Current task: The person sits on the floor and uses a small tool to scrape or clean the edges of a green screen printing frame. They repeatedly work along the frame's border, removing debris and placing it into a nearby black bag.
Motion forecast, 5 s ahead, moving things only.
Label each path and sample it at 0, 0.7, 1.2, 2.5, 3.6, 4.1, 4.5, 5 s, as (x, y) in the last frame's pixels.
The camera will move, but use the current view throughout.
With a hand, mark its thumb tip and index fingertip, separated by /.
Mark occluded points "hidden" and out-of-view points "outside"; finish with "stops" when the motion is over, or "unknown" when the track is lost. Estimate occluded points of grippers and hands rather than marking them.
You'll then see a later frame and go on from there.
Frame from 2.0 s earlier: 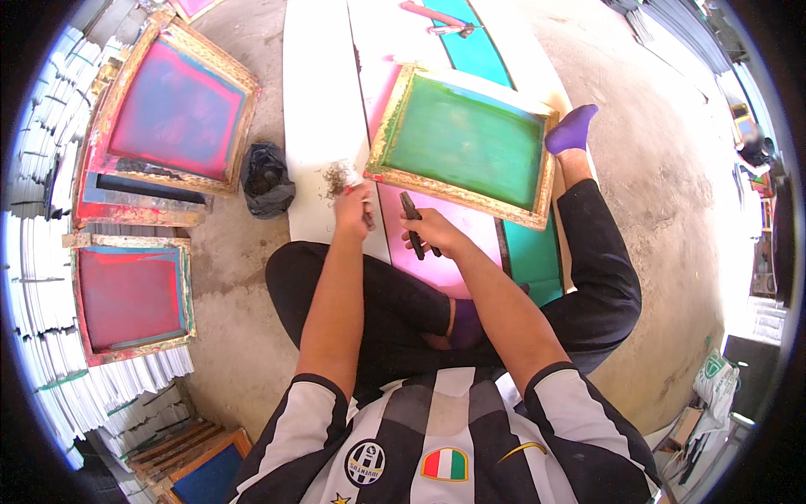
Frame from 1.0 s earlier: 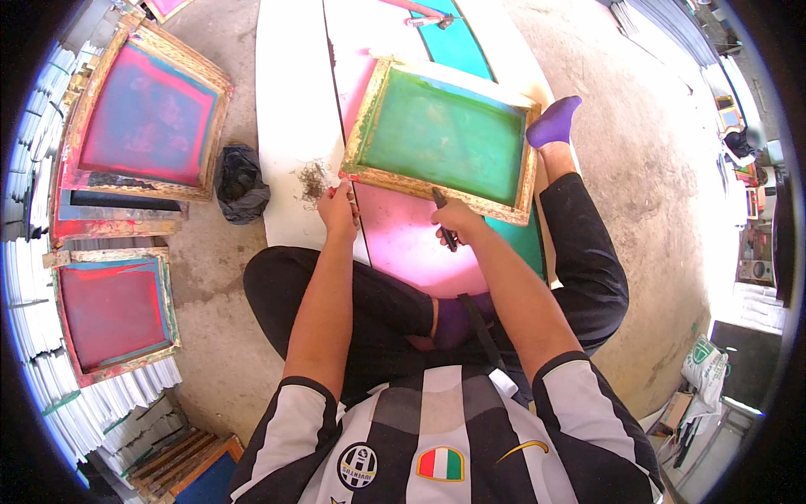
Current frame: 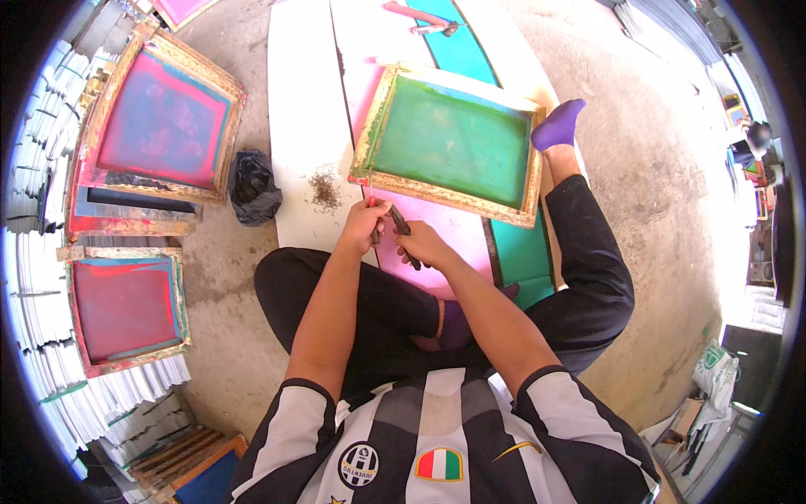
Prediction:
black-handled pliers: (403, 232) (437, 218) (439, 219) (411, 235) (447, 218) (454, 213) (446, 215) (440, 214)
small red-handled screwdriver: (371, 209) (333, 200) (361, 193) (381, 214) (326, 202) (332, 202) (339, 198) (344, 201)
left hand: (390, 201)/(387, 208) (339, 182)/(344, 193) (372, 182)/(373, 195) (399, 203)/(398, 206) (325, 186)/(336, 196) (336, 186)/(345, 196) (341, 181)/(350, 192) (355, 185)/(358, 196)
right hand: (398, 238)/(399, 242) (428, 210)/(431, 218) (434, 219)/(434, 226) (405, 238)/(403, 241) (438, 212)/(437, 217) (444, 208)/(448, 218) (438, 222)/(440, 223) (433, 222)/(438, 218)

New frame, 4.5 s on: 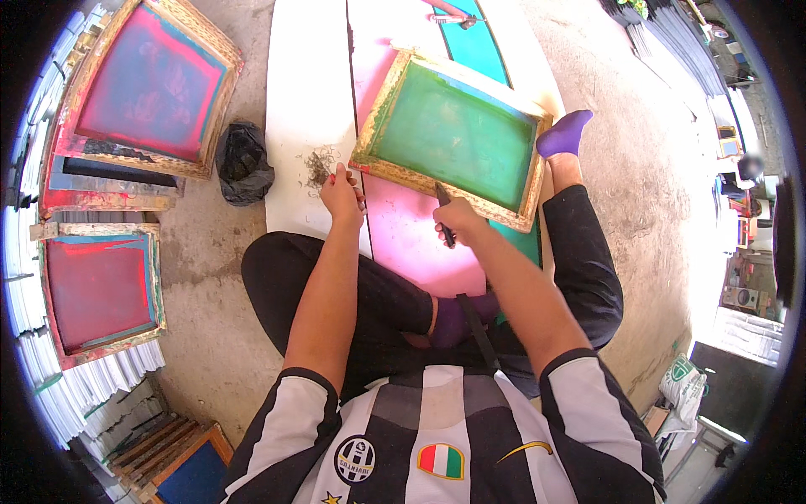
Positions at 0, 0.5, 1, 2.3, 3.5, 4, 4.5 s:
black-handled pliers: (445, 210) (437, 208) (408, 222) (439, 210) (427, 215) (441, 208) (435, 210)
small red-handled screwdriver: (335, 181) (341, 185) (372, 196) (319, 191) stops
left hand: (339, 164)/(348, 177) (354, 170)/(356, 181) (389, 186)/(386, 196) (323, 170)/(328, 182) stops
right hand: (435, 216)/(438, 218) (430, 215)/(434, 212) (399, 227)/(397, 225) (433, 209)/(434, 219) (414, 208)/(417, 216) (429, 205)/(436, 212) (430, 206)/(433, 222)

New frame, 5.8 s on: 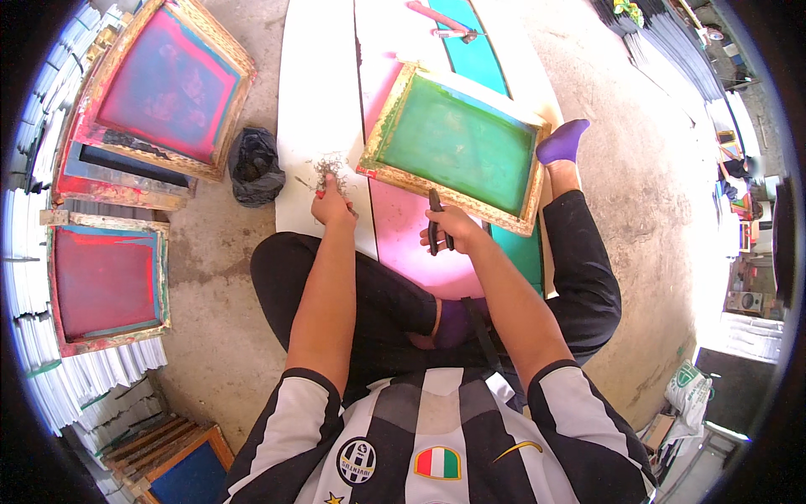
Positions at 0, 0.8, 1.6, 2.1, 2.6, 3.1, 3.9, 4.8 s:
black-handled pliers: (437, 218) (441, 215) (413, 222) (423, 221) (437, 212) (433, 211) stops
small red-handled screwdriver: (322, 195) (317, 195) (381, 200) (344, 193) (328, 192) (331, 190) (339, 193) (338, 190)
left hand: (331, 175)/(336, 191) (325, 179)/(326, 187) (400, 192)/(394, 200) (356, 183)/(357, 184) (340, 182)/(338, 183) (344, 180)/(339, 179) (354, 183)/(354, 187) (355, 173)/(352, 191)
right hand: (427, 211)/(427, 217) (430, 214)/(434, 216) (409, 230)/(411, 227) (412, 218)/(413, 223) (425, 208)/(430, 213) (427, 211)/(425, 214) (419, 211)/(418, 214) (422, 209)/(424, 218)

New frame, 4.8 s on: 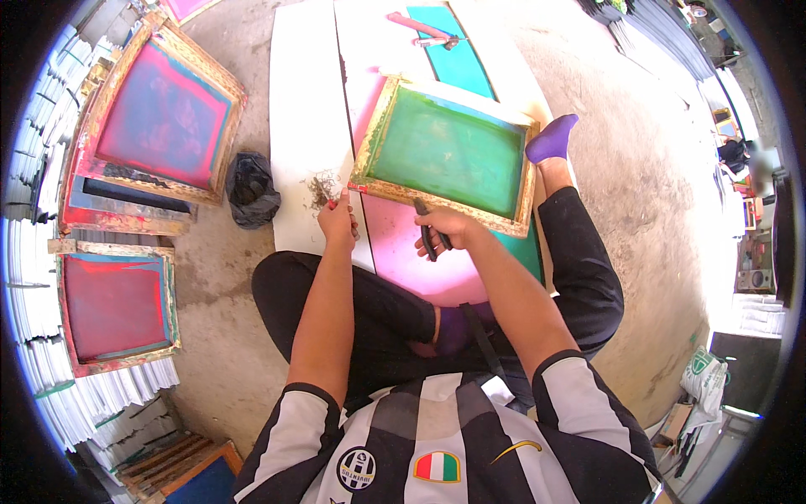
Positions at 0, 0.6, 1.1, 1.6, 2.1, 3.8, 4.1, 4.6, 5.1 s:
black-handled pliers: (427, 226) (441, 218) (423, 222) (416, 217) (395, 239) (427, 220) (427, 219) (399, 232) (410, 228)
small red-handled screwdriver: (334, 207) (337, 204) (327, 205) (313, 212) (365, 218) (315, 213) (313, 213) (364, 215) (325, 211)
left hand: (348, 189)/(347, 206) (350, 187)/(350, 204) (334, 190)/(335, 208) (321, 199)/(319, 203) (380, 207)/(379, 218) (320, 193)/(324, 209) (313, 193)/(321, 213) (379, 202)/(375, 217) (334, 195)/(337, 205)
right hand: (417, 219)/(420, 228) (426, 212)/(432, 224) (418, 223)/(419, 228) (410, 222)/(415, 222) (393, 248)/(394, 247) (424, 226)/(427, 231) (424, 227)/(427, 225) (399, 241)/(402, 237) (400, 228)/(401, 229)

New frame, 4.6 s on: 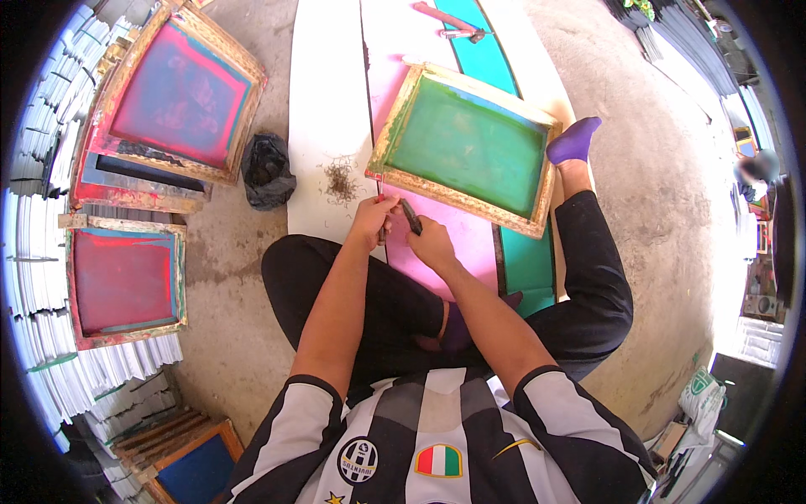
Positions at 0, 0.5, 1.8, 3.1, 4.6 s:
black-handled pliers: (414, 223) (426, 220) (430, 212) (449, 212) (416, 219)
small red-handled screwdriver: (380, 203) (342, 196) (353, 193) stops
left hand: (397, 191)/(392, 206) (352, 181)/(354, 191) (362, 179)/(367, 187) stops
right hand: (414, 232)/(418, 228) (416, 219)/(417, 220) (418, 218)/(422, 219) (438, 204)/(446, 216) (404, 216)/(408, 222)

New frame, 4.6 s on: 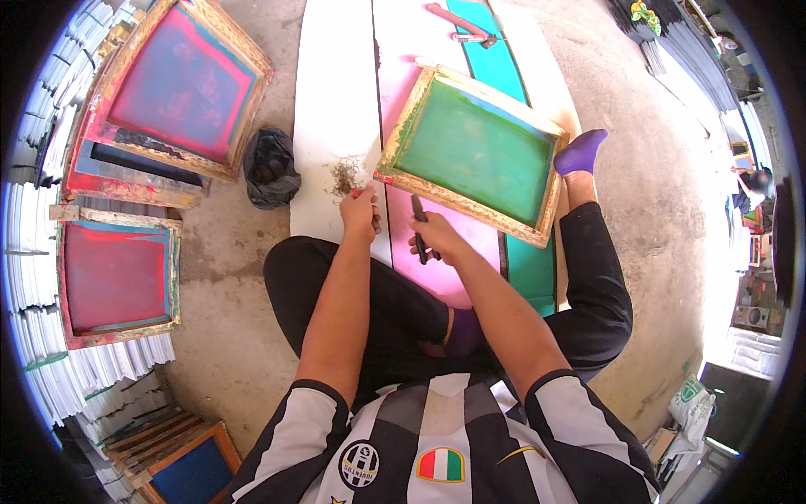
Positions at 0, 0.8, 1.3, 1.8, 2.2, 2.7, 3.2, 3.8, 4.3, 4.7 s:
black-handled pliers: (421, 224) (444, 215) (436, 215) (421, 227) (447, 219) (451, 216) (455, 217) (451, 226) (448, 220) (451, 213)
small red-handled screwdriver: (356, 195) (350, 192) (352, 193) (385, 202) (371, 191) (377, 189) stops
left hand: (371, 181)/(370, 195) (358, 174)/(364, 188) (361, 175)/(365, 188) (404, 194)/(400, 206) (390, 184)/(389, 195) (393, 181)/(391, 192) stops
right hand: (409, 221)/(412, 227) (432, 211)/(436, 220) (431, 215)/(438, 220) (413, 234)/(416, 234) (436, 213)/(440, 221) (437, 208)/(444, 221) (443, 203)/(448, 216) (445, 222)/(441, 227) (442, 214)/(437, 222) (444, 205)/(442, 217)

